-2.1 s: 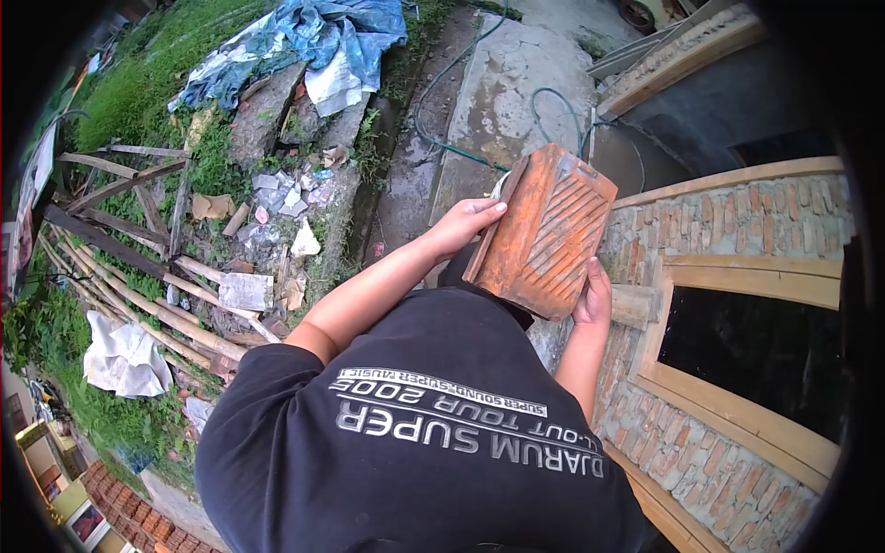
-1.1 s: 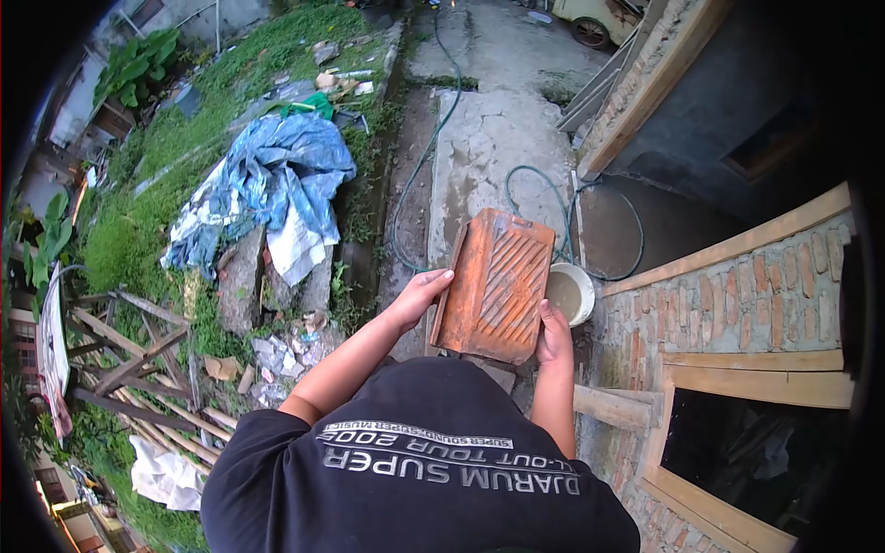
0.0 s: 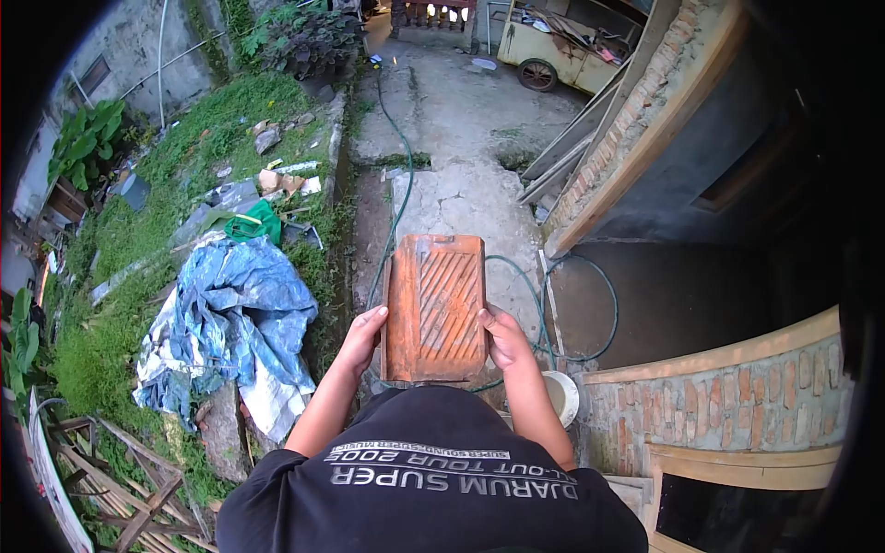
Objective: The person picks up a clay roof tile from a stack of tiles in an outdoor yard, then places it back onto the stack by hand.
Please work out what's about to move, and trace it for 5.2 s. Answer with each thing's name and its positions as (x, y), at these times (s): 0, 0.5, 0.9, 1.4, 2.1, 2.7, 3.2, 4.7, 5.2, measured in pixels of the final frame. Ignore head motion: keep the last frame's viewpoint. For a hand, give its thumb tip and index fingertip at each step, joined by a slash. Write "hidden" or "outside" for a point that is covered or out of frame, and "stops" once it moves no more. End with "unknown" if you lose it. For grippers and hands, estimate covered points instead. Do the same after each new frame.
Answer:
orange clay roof tiles with diagonal ridges: (436, 307) (417, 261) (401, 209) (431, 146) (459, 111) (449, 79) (442, 62) (483, 37) (473, 25)
left hand: (386, 309)/(400, 311) (368, 269)/(382, 268) (356, 217)/(369, 217) (396, 148)/(407, 152) (429, 107)/(437, 113) unknown
right hand: (486, 310)/(472, 304) (468, 257)/(453, 256) (446, 200)/(433, 205) (471, 140)/(458, 149) (490, 109)/(481, 119) (475, 75)/(469, 84) (466, 61)/(460, 70) (500, 35)/(497, 41) (488, 24)/(485, 30)

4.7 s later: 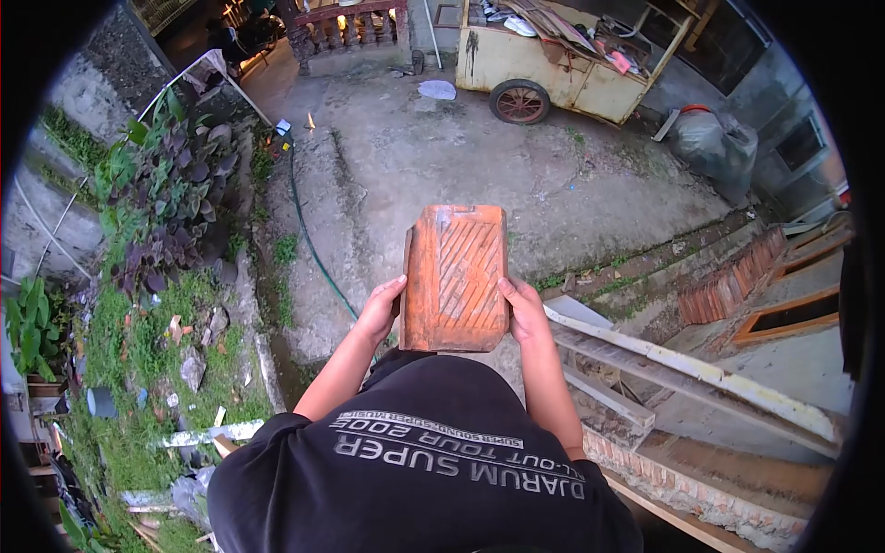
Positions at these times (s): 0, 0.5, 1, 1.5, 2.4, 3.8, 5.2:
orange clay roof tiles with diagonal ridges: (455, 278) (416, 184) (395, 137) (406, 80) (460, 43) (528, 51) (628, 82)
left hand: (403, 277)/(419, 278) (373, 185)/(387, 191) (353, 144)/(364, 149) (372, 83)/(380, 88) (435, 35)/(441, 42) (512, 37)/(515, 46) (620, 69)/(620, 77)
right hand: (503, 280)/(491, 275) (458, 181)/(451, 186) (428, 126)/(421, 134) (434, 73)/(426, 81) (479, 44)/(479, 53) (541, 56)/(540, 64) (639, 89)/(634, 96)

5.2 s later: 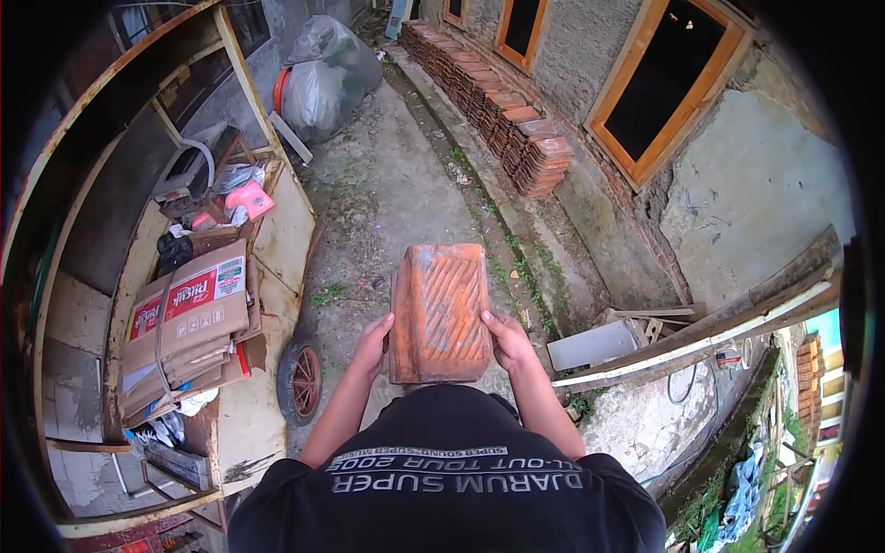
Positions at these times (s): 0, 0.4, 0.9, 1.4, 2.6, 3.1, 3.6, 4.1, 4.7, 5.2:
orange clay roof tiles with diagonal ridges: (440, 312) (408, 278) (402, 220) (427, 162) (441, 96) (426, 84) (423, 71) (427, 66) (433, 57) (421, 47)
left hand: (392, 315)/(406, 315) (360, 286)/(374, 286) (358, 230)/(369, 232) (389, 167)/(397, 172) (413, 94)/(421, 101) (400, 85)/(406, 91) unknown
right hand: (487, 312)/(474, 311) (450, 269)/(440, 273) (440, 208)/(428, 216) (459, 154)/(447, 161) (465, 92)/(459, 99) (448, 78)/(442, 85) (441, 67)/(435, 74) unknown

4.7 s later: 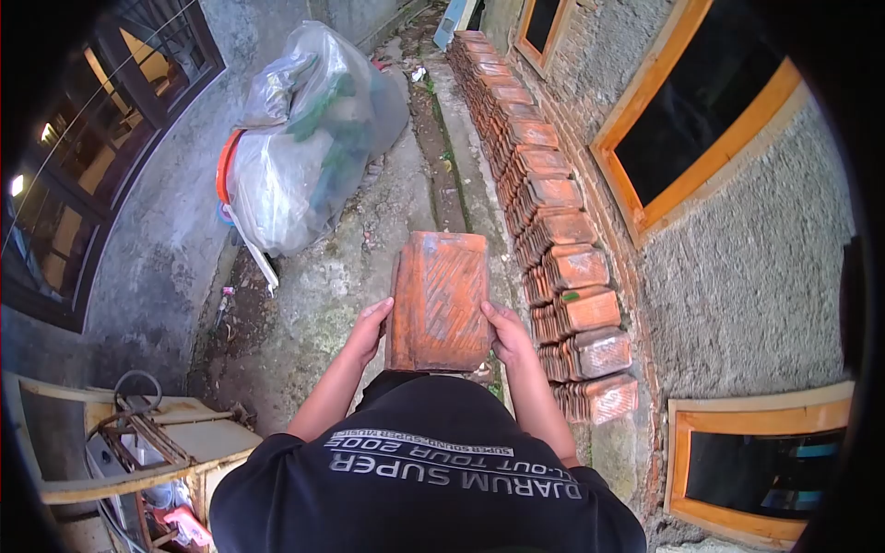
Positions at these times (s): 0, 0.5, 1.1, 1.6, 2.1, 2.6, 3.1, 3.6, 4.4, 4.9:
orange clay roof tiles with diagonal ridges: (440, 301) (426, 217) (411, 158) (423, 114) (432, 93) (422, 67) (410, 60) (409, 49) (426, 34) (421, 27)
left hand: (389, 299)/(403, 301) (385, 211)/(397, 219) (374, 155)/(383, 163) (388, 110)/(395, 118) (403, 90)/(410, 97) (397, 65)/(404, 72) (387, 58)/(394, 64) (386, 47)/(392, 54) (408, 30)/(412, 36) (405, 25)/(410, 30)
right hand: (486, 304)/(473, 301) (470, 217)/(460, 221) (449, 155)/(437, 161) (452, 109)/(442, 119) (461, 89)/(453, 97) (448, 65)/(443, 72) (434, 55)/(429, 61) (428, 45)/(422, 52) (444, 30)/(440, 38) (438, 21)/(435, 28)

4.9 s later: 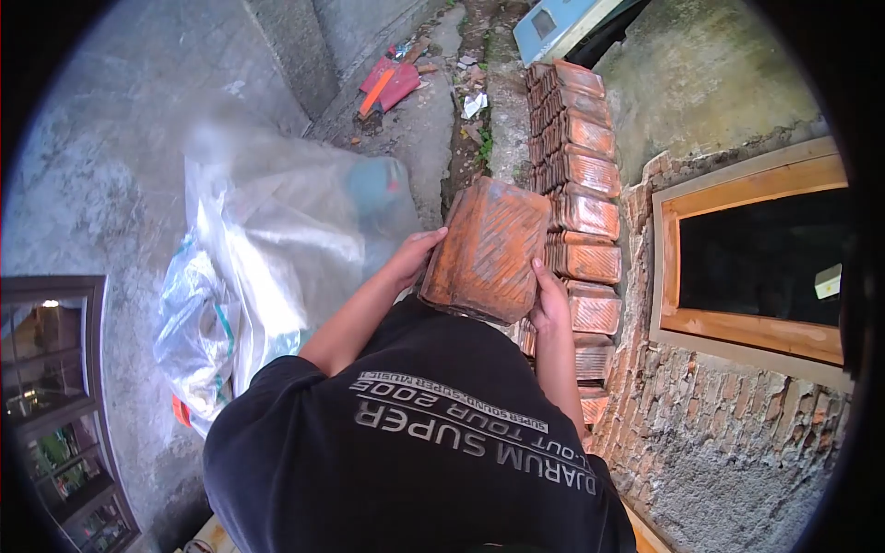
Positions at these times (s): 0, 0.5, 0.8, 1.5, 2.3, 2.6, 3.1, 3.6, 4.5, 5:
orange clay roof tiles with diagonal ridges: (487, 250) (486, 190) (494, 146) (517, 84) (431, 8) outside outside outside outside outside
left hand: (444, 230)/(457, 239) (445, 168)/(457, 181) (453, 132)/(462, 145) (479, 82)/(486, 91) (393, 9)/(400, 18) outside/(397, 5) outside outside outside outside
right hand: (538, 260)/(524, 258) (535, 195)/(521, 199) (538, 147)/(523, 154) (549, 75)/(536, 88) outside/(454, 10) outside outside outside outside outside

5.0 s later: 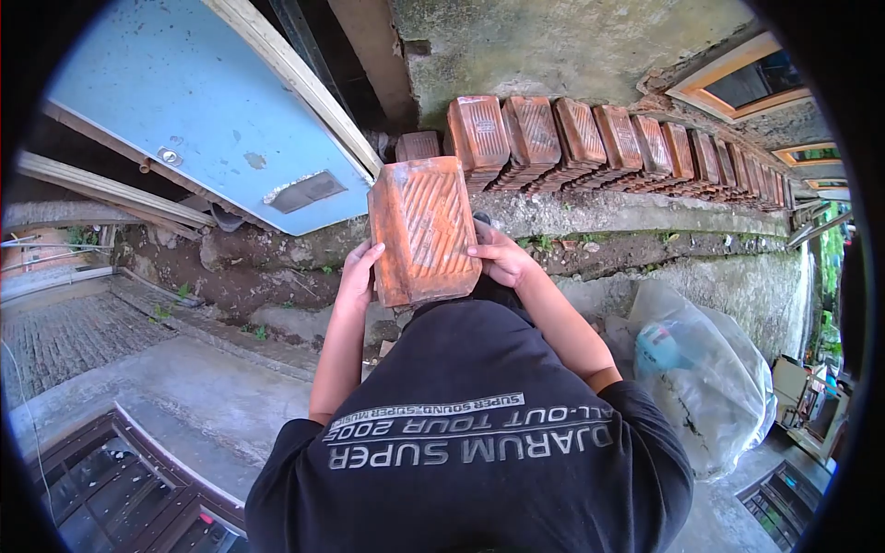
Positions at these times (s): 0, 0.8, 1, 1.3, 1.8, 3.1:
orange clay roof tiles with diagonal ridges: (423, 232) (425, 182) (424, 184) (420, 213) (417, 200) (422, 163)
left hand: (381, 245)/(389, 235) (398, 189)/(400, 196) (397, 190)/(399, 197) (396, 221)/(398, 226) (396, 210)/(398, 214) (406, 180)/(399, 182)
right hand: (471, 250)/(458, 217) (462, 180)/(450, 191) (457, 184)/(448, 194) (448, 213)/(443, 221) (437, 206)/(436, 204) (438, 177)/(433, 187)

